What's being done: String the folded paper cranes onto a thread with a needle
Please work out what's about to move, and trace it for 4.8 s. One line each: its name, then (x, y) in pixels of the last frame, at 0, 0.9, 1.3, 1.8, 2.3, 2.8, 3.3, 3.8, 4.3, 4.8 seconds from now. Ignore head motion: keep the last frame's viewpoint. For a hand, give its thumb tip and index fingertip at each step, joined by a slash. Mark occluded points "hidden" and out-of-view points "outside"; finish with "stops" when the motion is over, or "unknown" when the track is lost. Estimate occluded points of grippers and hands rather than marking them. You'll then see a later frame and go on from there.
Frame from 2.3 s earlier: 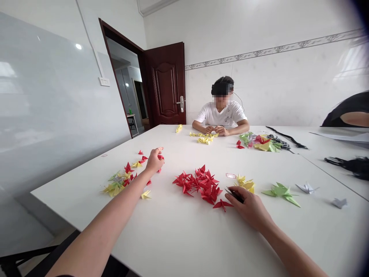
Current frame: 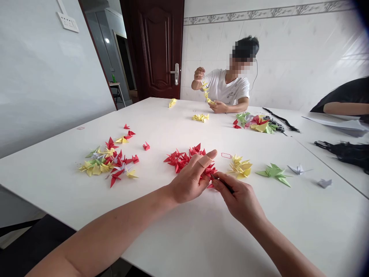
black pen-like piercing tool: (226, 185) (232, 180) (231, 180) (227, 182) (226, 184) (226, 183) (226, 184) (226, 184) (226, 184) (230, 180)
red paper crane: (146, 146) (146, 146) (164, 152) (200, 164) (208, 174) (209, 176) (209, 178) (210, 178) (209, 177) (190, 154)
left hand: (207, 175)/(216, 152) (166, 144)/(168, 137) (148, 150)/(150, 151) (199, 164)/(206, 163) (205, 173)/(218, 172) (206, 174)/(223, 170) (207, 175)/(223, 169) (208, 176)/(224, 169) (206, 176)/(222, 170) (191, 159)/(197, 149)
right hand: (216, 180)/(211, 179) (219, 177)/(221, 175) (219, 176)/(221, 175) (218, 179)/(217, 175) (217, 181)/(213, 175) (218, 181)/(213, 174) (217, 180)/(212, 175) (218, 180)/(212, 177) (217, 180)/(211, 177) (220, 176)/(218, 174)

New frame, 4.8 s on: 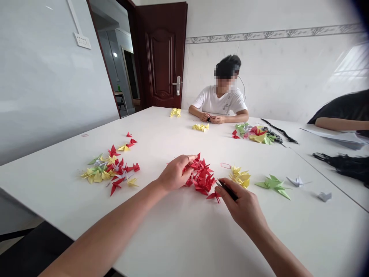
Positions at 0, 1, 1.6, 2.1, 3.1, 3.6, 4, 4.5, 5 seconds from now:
black pen-like piercing tool: (228, 191) (229, 191) (225, 196) (223, 196) (228, 193) (229, 193) (228, 192) (230, 195) (224, 197)
red paper crane: (136, 167) (149, 158) (198, 174) (207, 183) (191, 167) hidden hidden hidden hidden
red paper crane: (129, 168) (129, 168) (129, 168) (129, 168) (129, 168) (129, 168) (131, 171) (198, 175) (211, 200)
left hand: (191, 169)/(197, 159) (152, 161)/(156, 155) (200, 180)/(205, 167) (206, 188)/(213, 175) (194, 173)/(199, 163) (180, 166)/(185, 161) (133, 168)/(138, 162) (200, 181)/(208, 170) (210, 192)/(222, 188)
right hand: (218, 186)/(217, 184) (218, 187)/(219, 185) (214, 192)/(211, 187) (215, 191)/(210, 186) (220, 187)/(214, 184) (217, 192)/(220, 184) (216, 191)/(217, 185) (215, 190)/(214, 185) (211, 193)/(209, 196)

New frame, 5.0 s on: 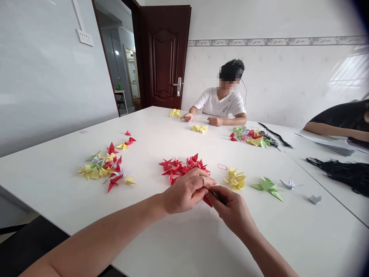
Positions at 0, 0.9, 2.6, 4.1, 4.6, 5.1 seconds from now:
black pen-like piercing tool: (220, 197) (218, 197) (216, 201) hidden hidden (226, 192)
red paper crane: (207, 198) (201, 182) (198, 188) hidden hidden hidden
left hand: (206, 192)/(218, 188) (205, 187)/(206, 179) (203, 190)/(208, 186) (131, 133)/(130, 132) unknown
right hand: (207, 192)/(206, 195) (206, 193)/(204, 190) (203, 204)/(204, 194) unknown

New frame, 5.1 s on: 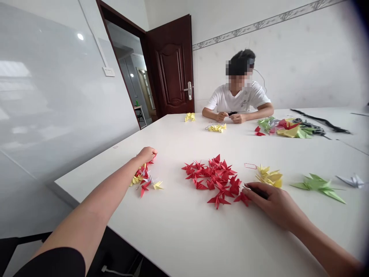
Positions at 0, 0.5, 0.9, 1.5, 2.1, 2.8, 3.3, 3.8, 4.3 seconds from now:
black pen-like piercing tool: (258, 192) (262, 193) (254, 196) (245, 198) (242, 196) (249, 199) stops
red paper crane: hidden (227, 171) (224, 180) (211, 172) (218, 171) (226, 176) (229, 178) stops
right hand: (243, 189)/(244, 189) (244, 186)/(242, 181) (237, 189)/(234, 188) (236, 198)/(230, 191) (240, 198)/(229, 189) (239, 196)/(234, 192) stops

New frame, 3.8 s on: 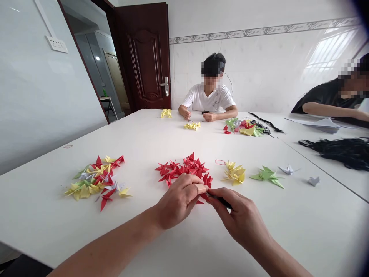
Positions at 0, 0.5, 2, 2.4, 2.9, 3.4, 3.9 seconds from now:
black pen-like piercing tool: (223, 202) (223, 202) (228, 194) (227, 194) (222, 197) (219, 204) (220, 199)
red paper crane: (120, 160) (120, 160) hidden hidden (179, 175) (192, 189) (196, 195)
left hand: (201, 194)/(211, 190) (201, 193)/(210, 189) (134, 163)/(135, 157) (130, 164)/(131, 161) (188, 178)/(191, 167) (201, 187)/(205, 180) (204, 191)/(207, 183)
right hand: (211, 197)/(208, 197) (212, 196)/(208, 197) (213, 195)/(218, 187) (213, 193)/(217, 188) (212, 194)/(211, 188) (209, 202)/(202, 192) (211, 198)/(209, 193)

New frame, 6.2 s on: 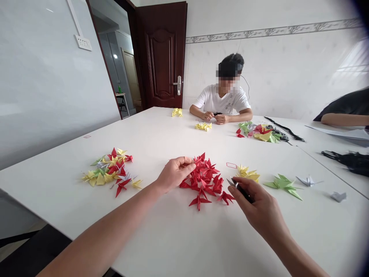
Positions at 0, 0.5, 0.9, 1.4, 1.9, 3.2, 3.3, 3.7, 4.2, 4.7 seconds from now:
black pen-like piercing tool: (243, 192) (243, 193) (240, 193) (238, 193) (234, 206) (233, 202) (234, 202) (234, 202) (236, 198) (238, 196)
red paper crane: (129, 158) (129, 158) (140, 154) (154, 148) (205, 181) (214, 191) (214, 190) (214, 191) (207, 180) (193, 166)
left hand: (197, 166)/(197, 167) (183, 163)/(187, 159) (137, 161)/(139, 156) (159, 153)/(161, 148) (204, 175)/(207, 170) (211, 187)/(214, 181) (211, 187)/(214, 181) (212, 187)/(215, 182) (208, 177)/(206, 172) (197, 165)/(195, 159)
right hand: (233, 186)/(233, 182) (229, 191)/(233, 184) (228, 193)/(231, 185) (227, 191)/(229, 185) (222, 203)/(219, 193) (224, 198)/(218, 193) (224, 198)/(218, 193) (224, 198)/(218, 193) (226, 194)/(222, 188) (228, 191)/(226, 186)

